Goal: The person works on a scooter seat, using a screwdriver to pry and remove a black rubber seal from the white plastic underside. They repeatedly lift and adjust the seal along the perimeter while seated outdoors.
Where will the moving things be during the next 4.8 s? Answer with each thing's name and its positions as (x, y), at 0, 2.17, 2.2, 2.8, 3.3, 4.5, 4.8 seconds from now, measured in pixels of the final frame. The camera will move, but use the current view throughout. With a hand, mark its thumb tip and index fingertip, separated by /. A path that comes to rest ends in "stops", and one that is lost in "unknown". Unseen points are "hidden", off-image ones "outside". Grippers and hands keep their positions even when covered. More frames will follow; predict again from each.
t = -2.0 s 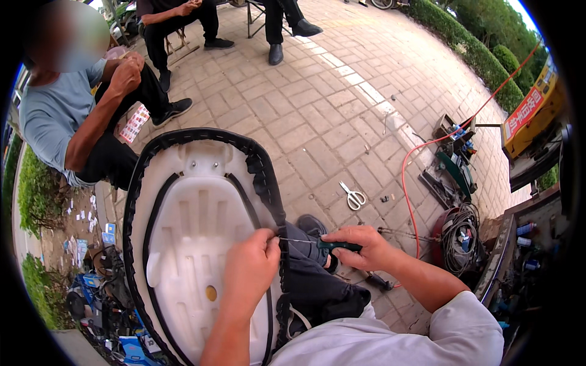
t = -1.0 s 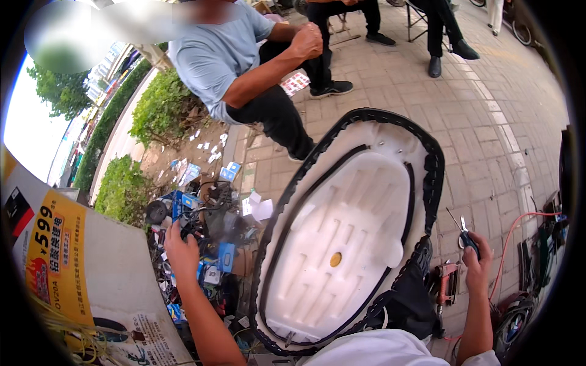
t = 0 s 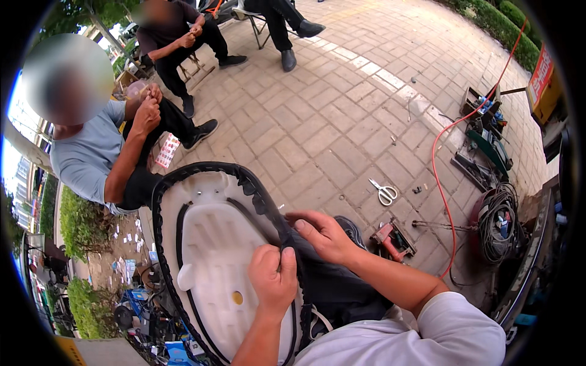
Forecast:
scooter seat with white plastic underside and black trim: (227, 264) (253, 263) (254, 262) (224, 267) (234, 261) (264, 255) (268, 255)
screwdriver with dark green handle: hidden hidden hidden (398, 231) (398, 237) (340, 240) (340, 234)
left hand: (290, 249)/(283, 264) (306, 247)/(304, 252) (306, 247)/(304, 252) (308, 253)/(289, 260) (311, 256)/(300, 258) (317, 241)/(310, 246) (323, 241)/(318, 246)
right hand: (296, 227)/(288, 216) (309, 223)/(308, 223) (308, 222)/(306, 222) (394, 235)/(396, 234) (397, 242)/(403, 238) (359, 260)/(334, 242) (362, 252)/(347, 238)

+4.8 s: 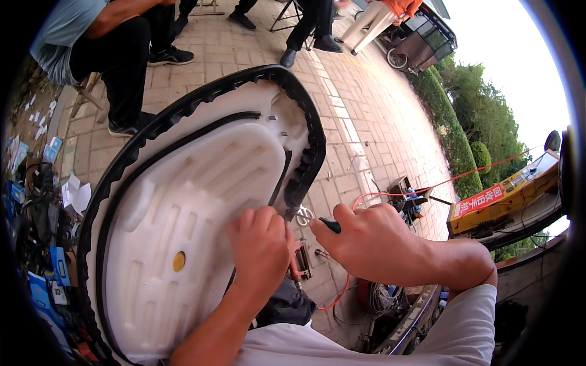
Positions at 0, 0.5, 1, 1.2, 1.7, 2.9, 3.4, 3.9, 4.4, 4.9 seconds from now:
screwdriver with dark green handle: (326, 223) (323, 236) (330, 238) (330, 242) (331, 237) (328, 244) (331, 246) (316, 249) (314, 250) (320, 256)
left hand: (283, 227)/(280, 229) (277, 226)/(273, 227) (279, 228)/(275, 229) (281, 228)/(276, 229) (283, 226)/(278, 227) (286, 229)/(282, 227) (285, 232)/(291, 219) (292, 228)/(292, 220) (273, 226)/(271, 213) (288, 226)/(275, 220)
right hand: (342, 246)/(332, 230) (332, 254)/(316, 233) (337, 261)/(321, 240) (335, 265)/(323, 241) (335, 259)/(325, 237) (330, 266)/(323, 243) (329, 263)/(321, 245) (313, 259)/(311, 240) (315, 263)/(315, 241) (315, 258)/(322, 248)

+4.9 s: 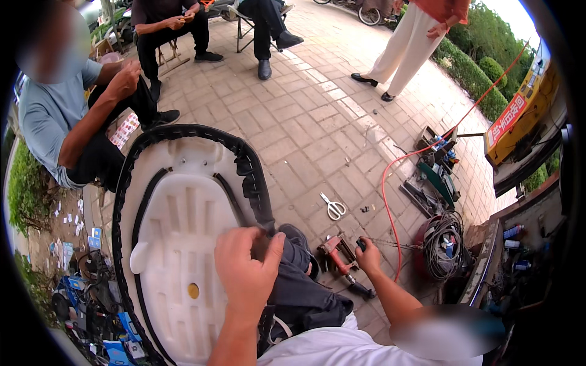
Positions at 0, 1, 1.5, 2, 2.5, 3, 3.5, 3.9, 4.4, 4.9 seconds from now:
scooter seat with white plastic underside and black trim: (192, 252) (237, 245) (258, 291) (253, 299) (257, 292) (261, 284) (265, 276) (241, 291) stops
left hand: (278, 238)/(263, 237) (163, 168)/(139, 129) (183, 265)/(158, 239) (184, 246)/(181, 242) (180, 247)/(178, 239) (175, 249)/(174, 244) (176, 256)/(175, 244) (191, 282)/(191, 264) (191, 272)/(190, 261) (192, 272)/(191, 259)
right hand: (357, 248)/(361, 236) (223, 173)/(205, 163) (220, 246)/(209, 236) (195, 261)/(207, 244) (197, 245)/(197, 242) (188, 246)/(192, 243) (192, 247)/(186, 238) (218, 266)/(208, 258) (217, 262)/(216, 258) (204, 241)/(203, 236)

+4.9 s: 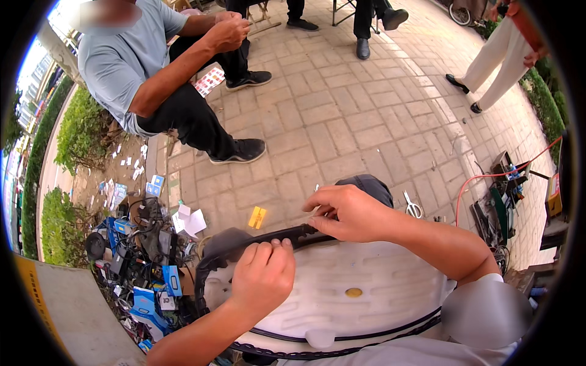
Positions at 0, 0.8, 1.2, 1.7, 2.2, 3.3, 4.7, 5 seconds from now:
scooter seat with white plastic underside and black trim: (334, 288) (332, 289) (332, 291) (332, 290) (329, 291) (324, 305) (328, 291) (344, 283)
left hand: (281, 256)/(285, 243) (282, 257)/(285, 242) (279, 265)/(284, 249) (269, 239)/(248, 230) (265, 253)/(252, 254) (259, 293)/(233, 274) (276, 267)/(250, 272) (280, 252)/(266, 224)
right hand: (309, 228)/(306, 221) (285, 237)/(291, 234) (290, 246)/(294, 237) (289, 250)/(298, 241) (287, 250)/(292, 241) (305, 273)/(310, 258) (302, 252)/(315, 243) (302, 240)/(317, 232)

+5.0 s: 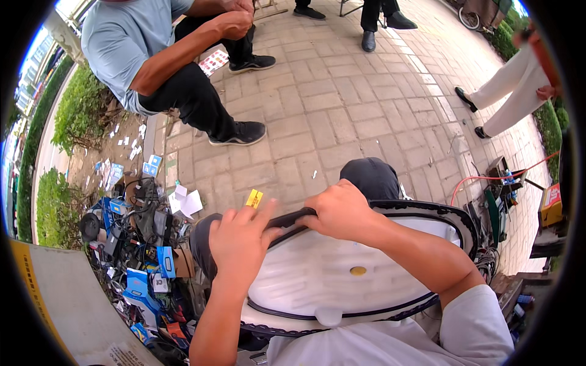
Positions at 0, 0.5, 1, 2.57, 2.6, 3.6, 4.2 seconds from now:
scooter seat with white plastic underside and black trim: (341, 268) (338, 272) (335, 268) (334, 266) (333, 266) (355, 266) (377, 261)
left hand: (279, 234)/(267, 205) (275, 241)/(253, 233) (275, 235)/(250, 235) (271, 238)/(256, 236) (271, 238)/(257, 236) (310, 252)/(284, 210) (328, 293)/(295, 217)
right hand: (302, 223)/(316, 216) (300, 228)/(314, 222) (297, 223)/(310, 216) (278, 231)/(282, 224) (280, 232)/(284, 225) (292, 240)/(292, 230) (292, 290)/(291, 260)

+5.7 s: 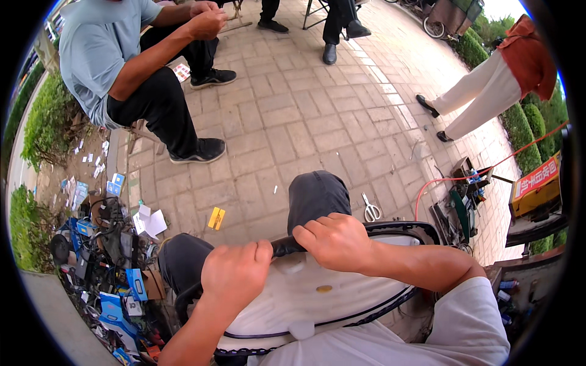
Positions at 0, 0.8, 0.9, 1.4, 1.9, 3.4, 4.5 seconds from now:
scooter seat with white plastic underside and black trim: (316, 288) (313, 284) (313, 281) (315, 275) (298, 273) (246, 220) (277, 210)
left hand: (264, 259)/(259, 249) (269, 253)/(261, 243) (266, 248)/(260, 235) (255, 230)/(254, 215) (240, 219)/(234, 208) (309, 242)/(304, 232) (334, 242)/(333, 236)
right hand: (312, 243)/(308, 237) (290, 242)/(306, 235) (286, 234)/(301, 228) (324, 216)/(314, 201) (320, 212)/(318, 204) (337, 258)/(330, 255) (364, 249)/(366, 251)

